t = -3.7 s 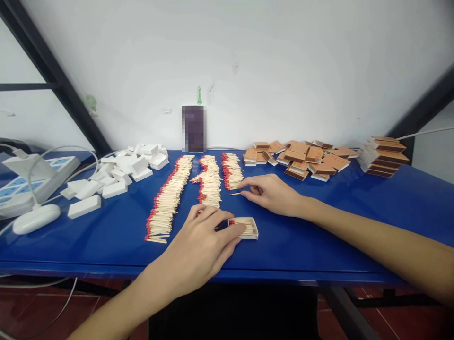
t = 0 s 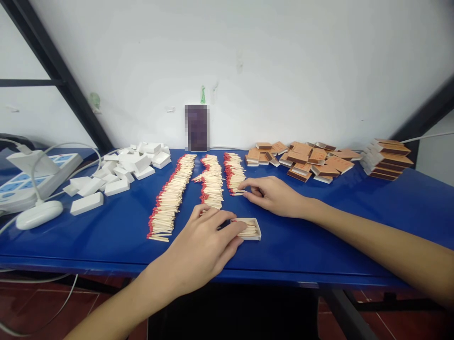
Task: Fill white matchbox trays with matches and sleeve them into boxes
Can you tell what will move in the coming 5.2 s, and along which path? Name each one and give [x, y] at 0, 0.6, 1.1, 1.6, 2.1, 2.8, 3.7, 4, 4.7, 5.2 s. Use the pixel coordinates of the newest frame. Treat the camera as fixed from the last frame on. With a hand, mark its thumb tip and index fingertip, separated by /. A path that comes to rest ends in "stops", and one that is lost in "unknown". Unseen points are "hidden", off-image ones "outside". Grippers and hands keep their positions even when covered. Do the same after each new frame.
bunch of red-tipped matches: [238, 193] [238, 194] [238, 194] [238, 193] [238, 194] [238, 194] [237, 194] [239, 195] [246, 201] [247, 209]
left hand: [239, 237]/[247, 231] [240, 237]/[246, 232] [240, 237]/[248, 231] [240, 238]/[247, 232] [239, 236]/[245, 231] [240, 237]/[247, 231] [239, 237]/[248, 231] [239, 237]/[248, 231] [239, 237]/[249, 223] [238, 236]/[248, 194]
right hand: [245, 194]/[239, 192] [245, 194]/[242, 194] [245, 194]/[240, 193] [245, 194]/[239, 194] [245, 194]/[239, 194] [245, 194]/[241, 196] [245, 194]/[237, 194] [242, 195]/[240, 196] [249, 203]/[253, 206] [251, 213]/[258, 216]

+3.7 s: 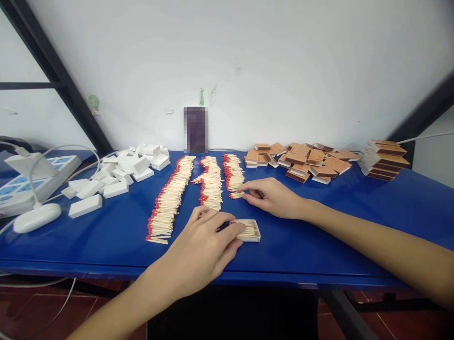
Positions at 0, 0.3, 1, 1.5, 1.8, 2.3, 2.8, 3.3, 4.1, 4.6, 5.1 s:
bunch of red-tipped matches: [237, 195] [239, 196] [246, 203] [246, 211] [244, 226] [245, 229] [246, 229] [242, 226] hidden hidden hidden
left hand: [239, 239]/[248, 232] [239, 239]/[247, 232] [239, 239]/[249, 225] [238, 238]/[248, 196] [239, 239]/[247, 205] [241, 239]/[239, 234] [240, 240]/[236, 230] [239, 236]/[235, 224] [237, 231]/[235, 218] [239, 234]/[243, 224] [238, 235]/[244, 223]
right hand: [244, 196]/[237, 195] [242, 196]/[239, 197] [249, 204]/[253, 207] [251, 214]/[257, 217] [249, 235]/[260, 239] [249, 231]/[253, 233] [248, 228]/[254, 231] [246, 217]/[244, 221] [255, 196]/[255, 199] [287, 161]/[300, 163] [289, 155]/[297, 157]

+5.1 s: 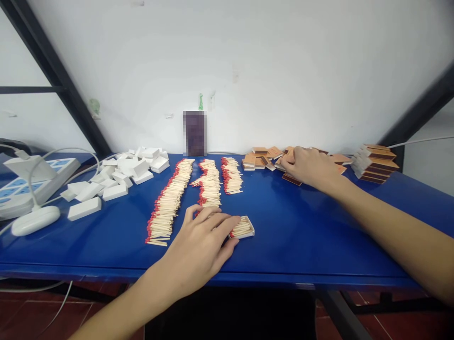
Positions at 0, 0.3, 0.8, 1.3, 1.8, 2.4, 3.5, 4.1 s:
white matchbox tray: [242, 228] [242, 227] [242, 229] [242, 229] [242, 231] [241, 232] [234, 236] [235, 237]
brown matchbox sleeve: [290, 157] [286, 160] [281, 166] [264, 218] [263, 228] [259, 225] [245, 229] [245, 231]
left hand: [236, 236]/[242, 225] [236, 237]/[241, 235] [240, 241]/[246, 226] [243, 244]/[230, 243] [235, 239]/[236, 240] [237, 244]/[236, 243] [240, 252]/[247, 240] [241, 255]/[247, 242]
right hand: [285, 159]/[293, 160] [280, 163]/[285, 164] [284, 172]/[277, 171] [266, 235]/[257, 215] [266, 252]/[258, 225] [260, 248]/[252, 224] [240, 252]/[232, 230] [239, 254]/[231, 231]

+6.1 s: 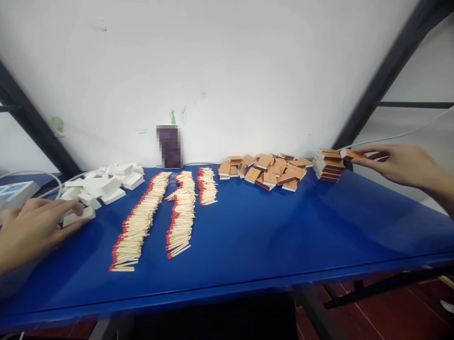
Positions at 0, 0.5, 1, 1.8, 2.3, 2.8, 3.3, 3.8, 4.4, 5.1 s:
white matchbox tray: hidden hidden [172, 305] [212, 276] [213, 278] stops
brown matchbox sleeve: [358, 155] [334, 155] [327, 157] [336, 158] stops
brown matchbox sleeve: [270, 178] [270, 178] [270, 178] [265, 176] [265, 178] [267, 167] [269, 173] [269, 175] stops
right hand: [352, 160]/[353, 155] [336, 163]/[336, 162] [322, 159]/[317, 156] [259, 178]/[256, 183] [259, 180]/[256, 185] [263, 173]/[258, 178] [265, 177]/[261, 181] stops

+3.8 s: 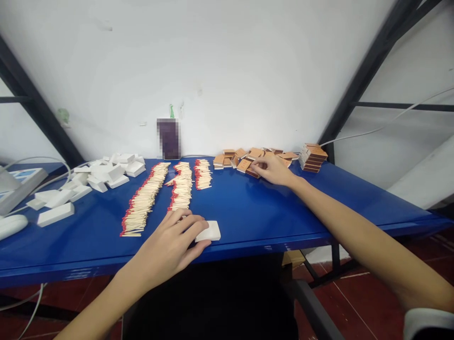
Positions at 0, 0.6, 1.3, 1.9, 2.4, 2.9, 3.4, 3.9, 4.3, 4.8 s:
brown matchbox sleeve: [257, 165] [257, 166] [257, 167] [257, 168] [256, 168] [255, 168] [254, 167] [252, 168] [250, 167] [238, 171]
right hand: [253, 167]/[253, 173] [252, 168]/[252, 173] [253, 168]/[251, 172] [252, 169]/[251, 172] [254, 170]/[252, 171] [254, 176]/[248, 172] [254, 176]/[249, 173] [253, 175]/[249, 175] [253, 174]/[252, 177] [243, 181]/[234, 178]

